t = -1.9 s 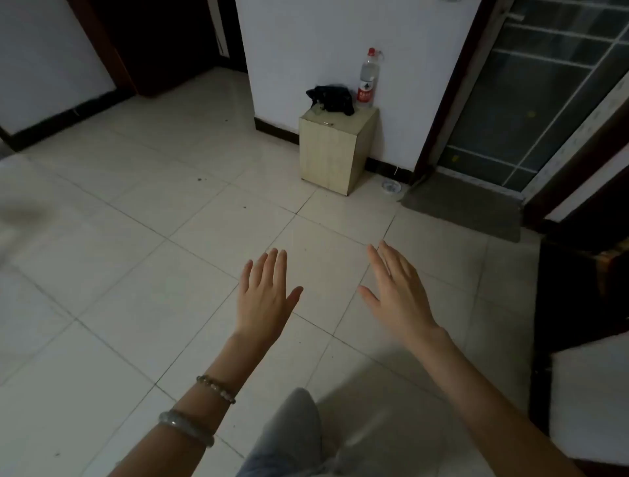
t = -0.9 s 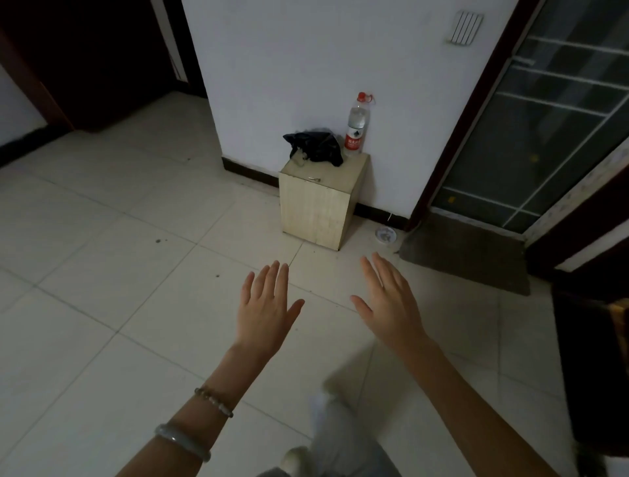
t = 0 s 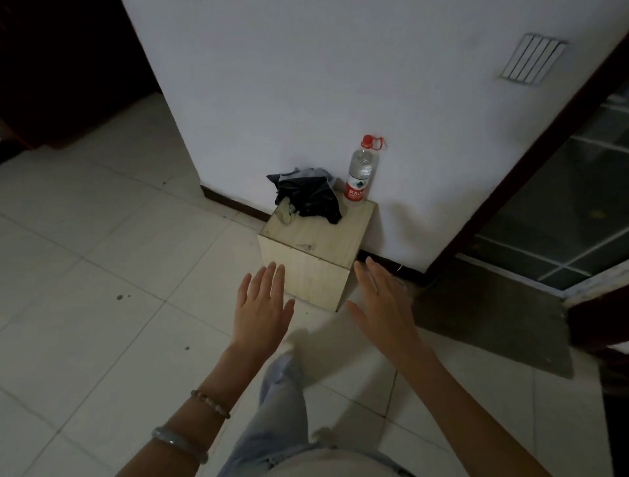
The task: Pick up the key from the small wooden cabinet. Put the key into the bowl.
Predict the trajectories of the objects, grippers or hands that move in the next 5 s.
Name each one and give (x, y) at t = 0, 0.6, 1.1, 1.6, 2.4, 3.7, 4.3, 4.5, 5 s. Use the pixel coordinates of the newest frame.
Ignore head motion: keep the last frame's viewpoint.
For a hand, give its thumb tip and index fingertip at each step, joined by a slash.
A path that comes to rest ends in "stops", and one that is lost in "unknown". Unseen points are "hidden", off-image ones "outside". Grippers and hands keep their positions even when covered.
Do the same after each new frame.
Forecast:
silver key: (306, 246) (306, 246) (306, 246) (306, 246) (305, 246) (252, 159) (161, 147) (112, 134) (47, 103)
left hand: (291, 304)/(278, 269) (291, 201)/(286, 177) (283, 210)/(275, 189) (289, 242)/(281, 225) (289, 249)/(283, 231) (224, 198)/(193, 183) (134, 192)/(97, 184) (89, 175)/(52, 166) (20, 131)/outside
right hand: (347, 302)/(358, 262) (330, 200)/(337, 177) (334, 199)/(332, 194) (319, 235)/(317, 232) (308, 247)/(310, 246) (246, 155)/(241, 145) (153, 144)/(143, 133) (106, 131)/(94, 121) (45, 99)/(33, 91)

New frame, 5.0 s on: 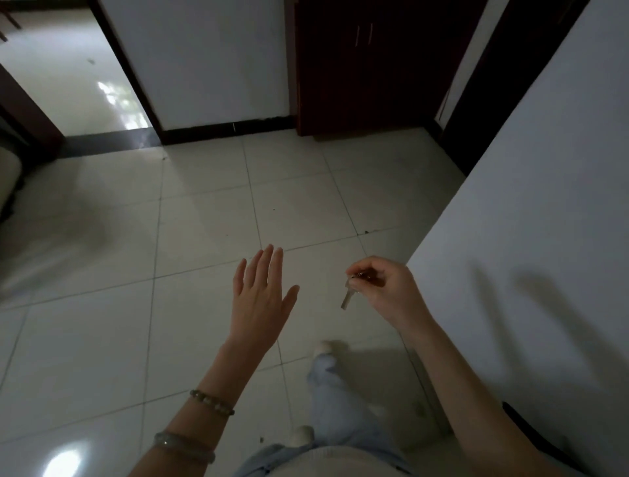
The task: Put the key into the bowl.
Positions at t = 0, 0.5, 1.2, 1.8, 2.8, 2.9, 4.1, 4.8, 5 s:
silver key: (349, 293) (360, 136) (374, 50) (396, 12) outside outside outside outside outside
left hand: (293, 286)/(274, 253) (310, 151)/(295, 128) (342, 73)/(334, 56) (375, 35)/(373, 19) outside outside outside outside outside
right hand: (350, 280)/(345, 273) (363, 141)/(361, 125) (376, 63)/(379, 53) (399, 22)/(402, 15) outside outside outside outside outside

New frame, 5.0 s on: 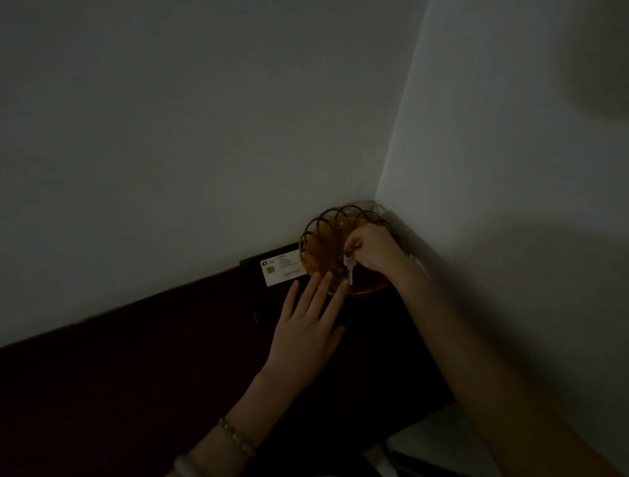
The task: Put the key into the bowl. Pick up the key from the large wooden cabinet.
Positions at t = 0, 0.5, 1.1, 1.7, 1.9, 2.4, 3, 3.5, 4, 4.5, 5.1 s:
left hand: (342, 329)/(342, 282) (349, 325)/(344, 276) (313, 463)/(301, 386) outside outside unknown
right hand: (354, 252)/(343, 252) (373, 259)/(369, 234) outside/(414, 428) outside outside unknown

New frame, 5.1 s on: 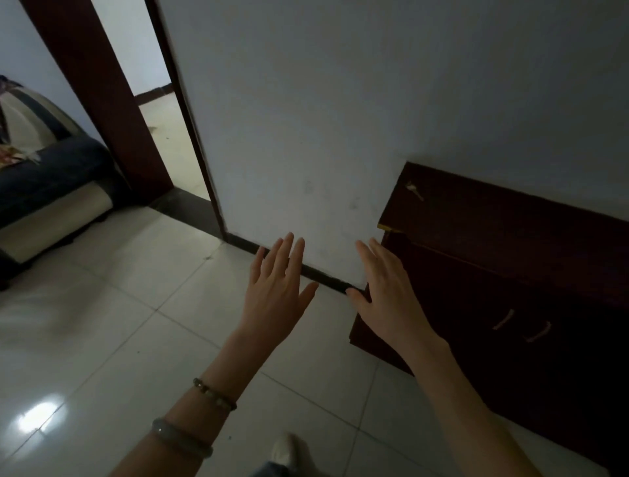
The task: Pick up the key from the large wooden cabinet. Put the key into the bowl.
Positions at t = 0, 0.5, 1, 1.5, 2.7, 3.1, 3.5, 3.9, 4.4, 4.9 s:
brass key: (414, 191) (414, 191) (414, 191) (414, 191) (402, 193) (400, 182) (394, 179) (365, 226) (320, 322) (399, 397)
left hand: (318, 283)/(298, 239) (307, 201)/(297, 169) (338, 152)/(334, 130) (389, 155)/(398, 136) (383, 194)/(406, 184) (385, 191)/(409, 182) (386, 181)/(408, 174) (369, 203)/(394, 201) (332, 281)/(368, 274) (394, 349)/(438, 344)
right hand: (345, 287)/(357, 237) (325, 198)/(335, 163) (342, 150)/(355, 126) (398, 155)/(420, 137) (392, 189)/(405, 186) (400, 174)/(403, 173) (403, 170)/(403, 163) (376, 216)/(378, 210) (333, 319)/(335, 304) (424, 400)/(425, 385)

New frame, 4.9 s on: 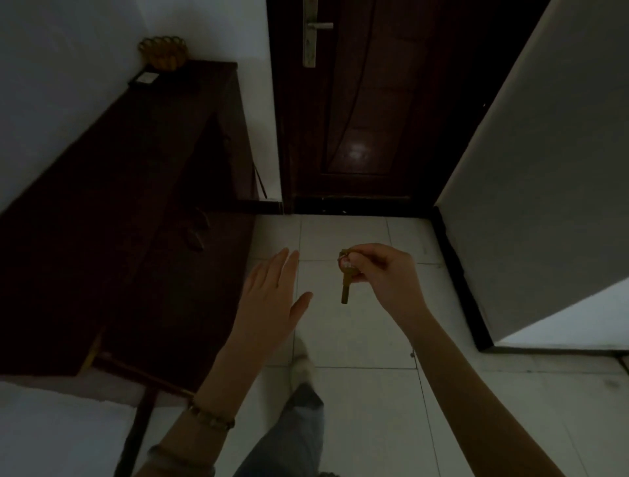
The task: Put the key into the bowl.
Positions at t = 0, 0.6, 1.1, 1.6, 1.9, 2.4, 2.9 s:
brass key: (347, 279) (327, 150) (316, 90) (285, 68) (250, 55) (202, 34) (163, 47)
left hand: (307, 292)/(292, 256) (298, 153)/(287, 130) (295, 107)/(281, 88) (271, 80)/(254, 65) (237, 64)/(220, 49) (195, 51)/(175, 38) (175, 48)/(153, 37)
right hand: (351, 256)/(345, 253) (329, 129)/(325, 124) (315, 73)/(313, 67) (283, 52)/(280, 49) (246, 40)/(244, 36) (198, 19)/(195, 18) (162, 41)/(161, 37)

